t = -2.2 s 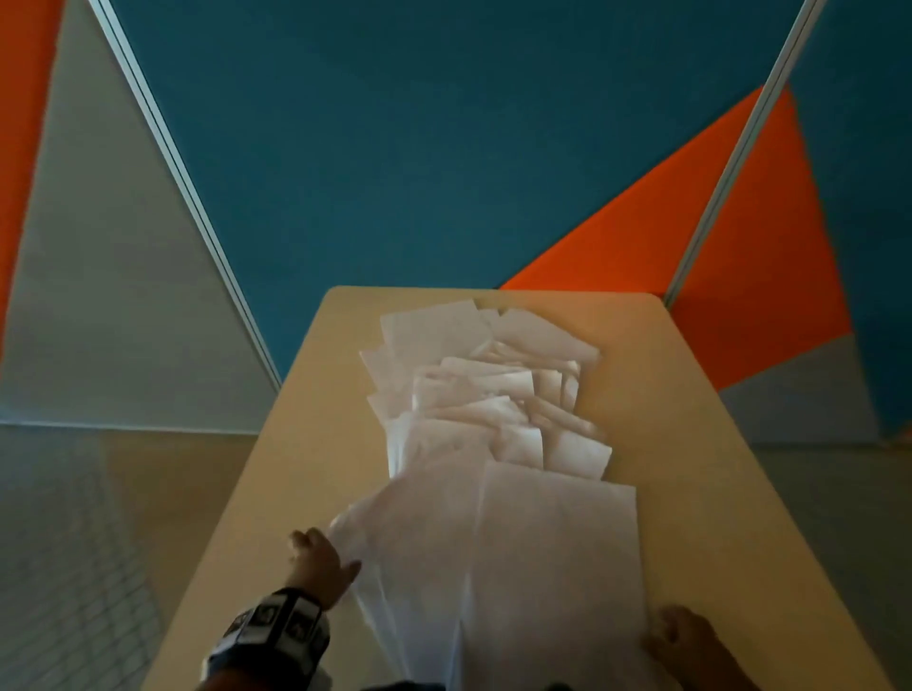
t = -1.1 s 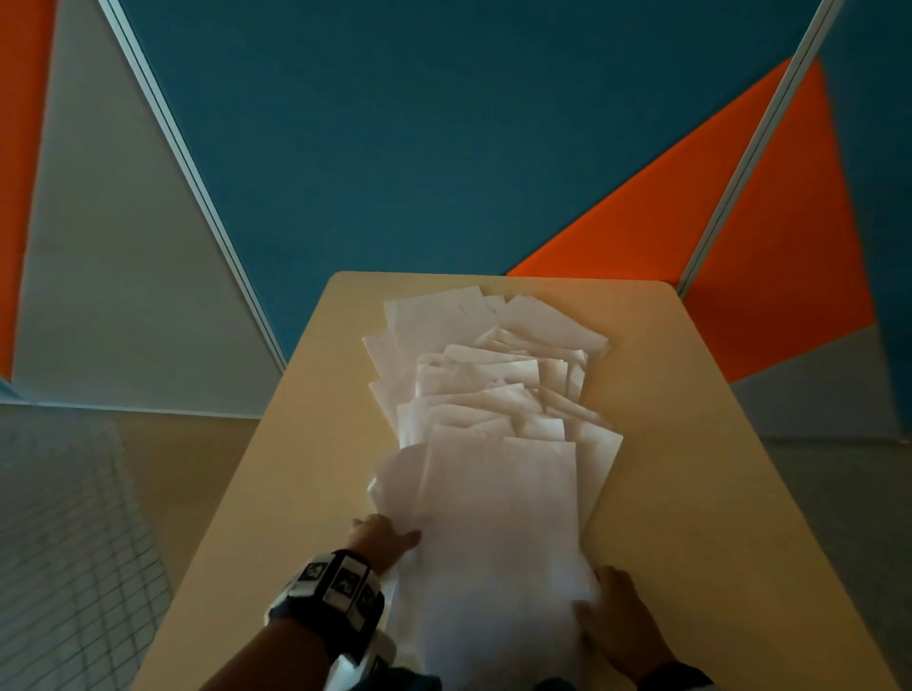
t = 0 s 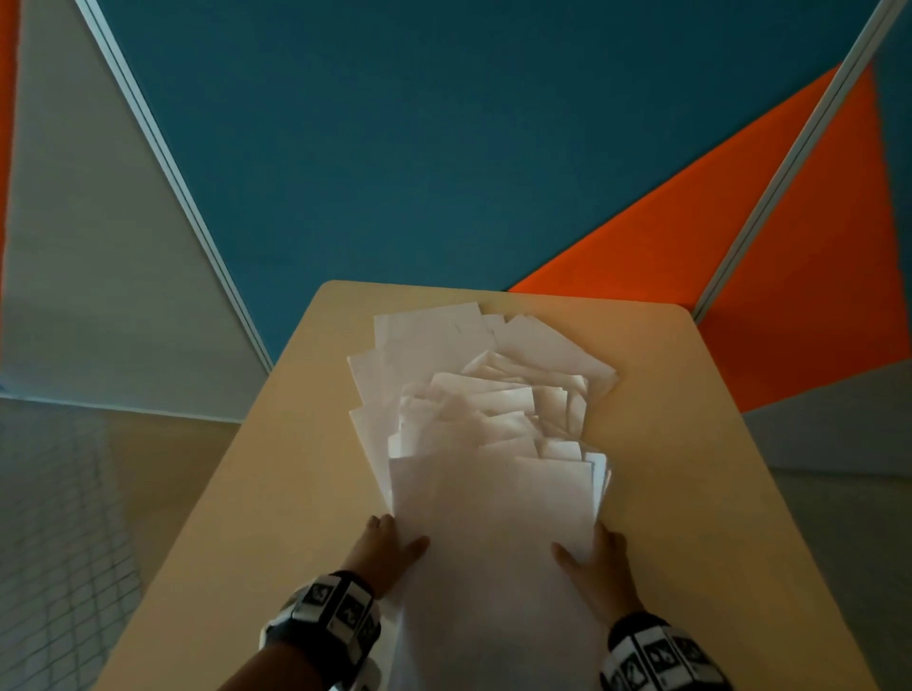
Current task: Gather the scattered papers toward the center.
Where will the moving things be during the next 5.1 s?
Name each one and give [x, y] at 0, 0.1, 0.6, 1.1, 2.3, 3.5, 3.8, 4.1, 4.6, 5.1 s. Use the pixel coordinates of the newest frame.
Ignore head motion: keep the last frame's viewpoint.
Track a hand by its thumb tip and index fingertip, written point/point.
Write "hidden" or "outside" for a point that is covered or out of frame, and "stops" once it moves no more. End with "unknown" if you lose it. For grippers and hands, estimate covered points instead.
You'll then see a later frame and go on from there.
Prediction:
pile of white paper sheets: [487, 484] [484, 481] [476, 453] [480, 431] [476, 425] [473, 491] [476, 500] [472, 493] [475, 456] [485, 418]
left hand: [424, 533]/[393, 527] [419, 526]/[387, 519] [424, 452]/[380, 457] [422, 416]/[378, 421] [376, 434]/[334, 429] [387, 547]/[370, 524] [419, 592]/[386, 556] [395, 525]/[365, 510] [409, 445]/[370, 439] [426, 395]/[393, 396]
right hand: [551, 548]/[588, 523] [550, 548]/[580, 529] [536, 492]/[563, 475] [539, 433]/[557, 428] [592, 452]/[591, 453] [564, 569]/[583, 557] [521, 646]/[556, 627] [565, 551]/[578, 556] [543, 464]/[570, 464] [561, 404]/[568, 419]

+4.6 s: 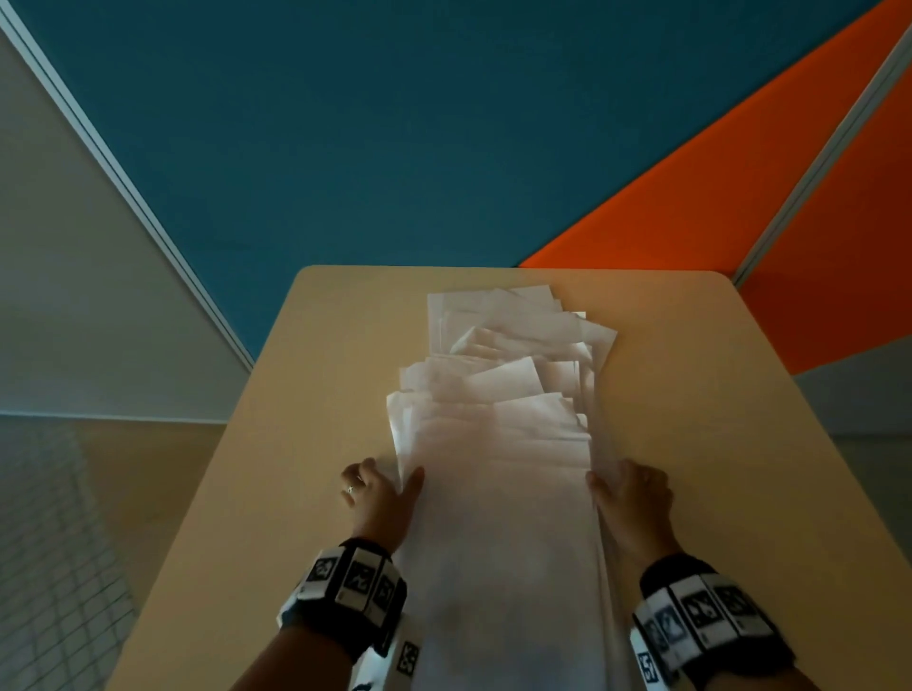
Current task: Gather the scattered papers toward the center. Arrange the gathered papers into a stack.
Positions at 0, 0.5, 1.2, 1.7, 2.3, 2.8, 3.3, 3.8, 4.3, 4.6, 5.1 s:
pile of white paper sheets: [502, 477] [507, 426] [504, 427] [500, 469] [499, 507] [499, 486] [494, 440] [495, 412] [498, 409] [498, 406] [484, 421]
left hand: [421, 471]/[371, 463] [435, 403]/[395, 404] [447, 374]/[420, 375] [430, 496]/[407, 481] outside/[446, 630] [427, 682]/[433, 537] [432, 588]/[424, 467] [430, 523]/[430, 410] [436, 389]/[396, 377] [433, 386]/[401, 380] [457, 405]/[416, 411]
right hand: [584, 482]/[614, 477] [597, 404]/[605, 420] [567, 371]/[583, 374] [572, 500]/[585, 489] outside/[524, 670] outside/[542, 598] [579, 609]/[557, 518] [559, 519]/[556, 433] [554, 396]/[586, 385] [548, 385]/[578, 384] [533, 425]/[560, 412]

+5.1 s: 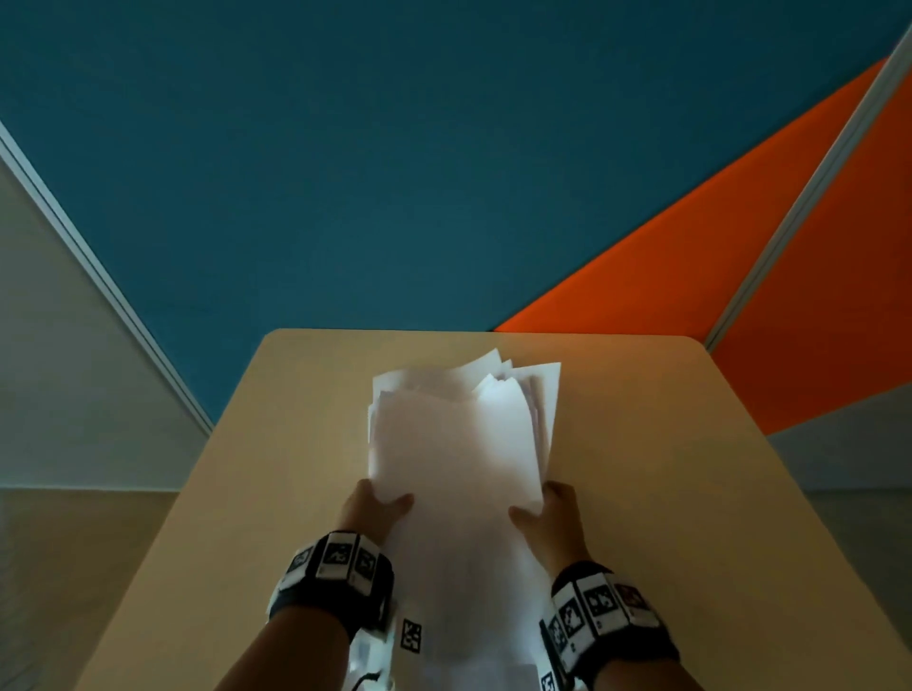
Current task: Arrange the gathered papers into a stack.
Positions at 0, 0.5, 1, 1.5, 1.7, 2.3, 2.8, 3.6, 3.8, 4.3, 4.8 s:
pile of white paper sheets: [460, 506] [464, 593] [497, 681] [555, 590] [571, 576] outside outside outside outside outside outside
left hand: [430, 490]/[386, 494] [429, 674]/[395, 589] outside/[386, 663] outside/[326, 574] outside/[304, 570] outside/[353, 647] outside outside outside outside/[412, 688] outside
right hand: [513, 510]/[542, 492] [530, 614]/[571, 578] outside/[575, 647] outside outside outside outside outside outside outside outside

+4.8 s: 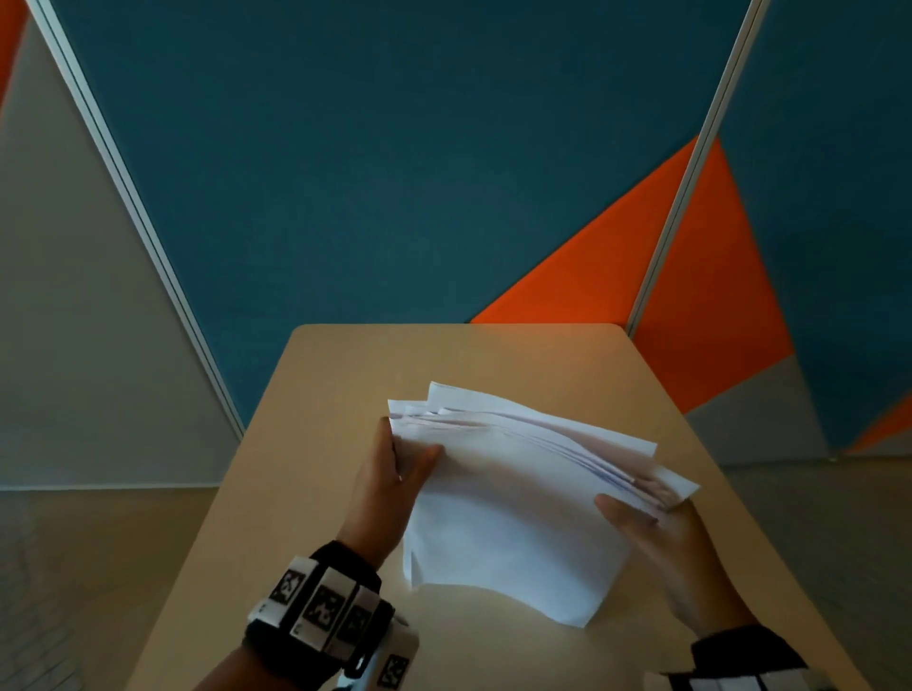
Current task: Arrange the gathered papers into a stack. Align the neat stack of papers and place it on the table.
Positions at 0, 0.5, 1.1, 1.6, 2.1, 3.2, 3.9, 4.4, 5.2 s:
pile of white paper sheets: [516, 502] [524, 512] [522, 512] [522, 522] [517, 519] [510, 507] [517, 527] [506, 536] [516, 506]
left hand: [446, 446]/[427, 429] [454, 474]/[482, 426] [467, 488]/[486, 438] [474, 520]/[469, 466] [469, 502]/[458, 474] [453, 465]/[463, 406] [465, 513]/[489, 461] [446, 526]/[449, 477] [447, 523]/[437, 495]
right hand: [595, 505]/[596, 466] [615, 491]/[607, 444] [582, 493]/[583, 446] [587, 525]/[579, 475] [590, 530]/[582, 476] [578, 479]/[592, 418] [595, 518]/[565, 461] [569, 533]/[557, 490] [572, 531]/[564, 520]

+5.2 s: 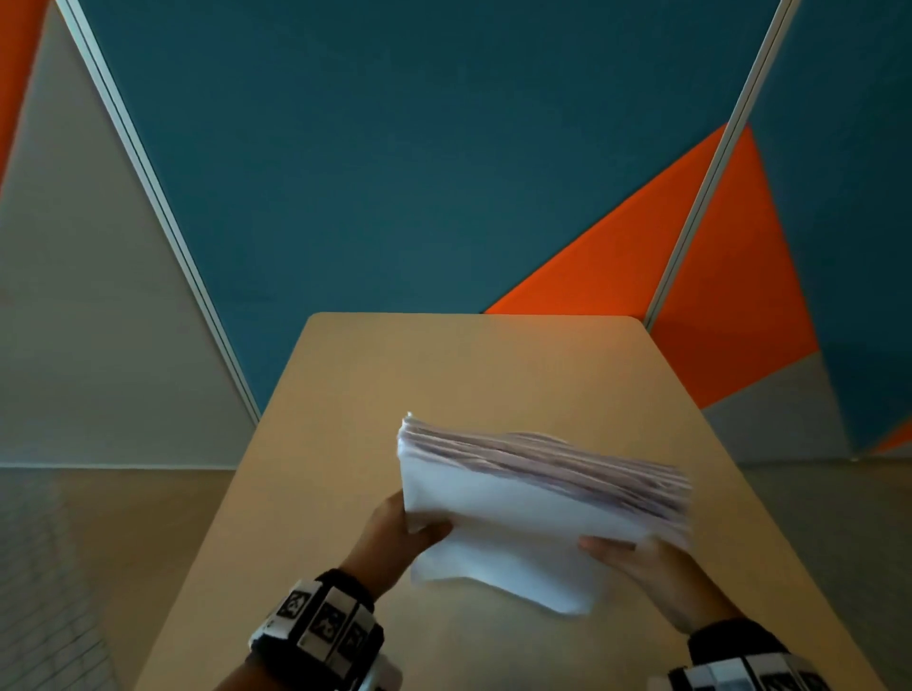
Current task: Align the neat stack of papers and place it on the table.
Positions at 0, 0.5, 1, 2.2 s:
pile of white paper sheets: [527, 510] [516, 522] [495, 496] [479, 509]
left hand: [457, 525]/[447, 497] [452, 569]/[437, 539] [432, 578]/[423, 539] [425, 555]/[394, 523]
right hand: [583, 537]/[575, 526] [570, 601]/[565, 567] [560, 580]/[569, 538] [543, 550]/[563, 524]

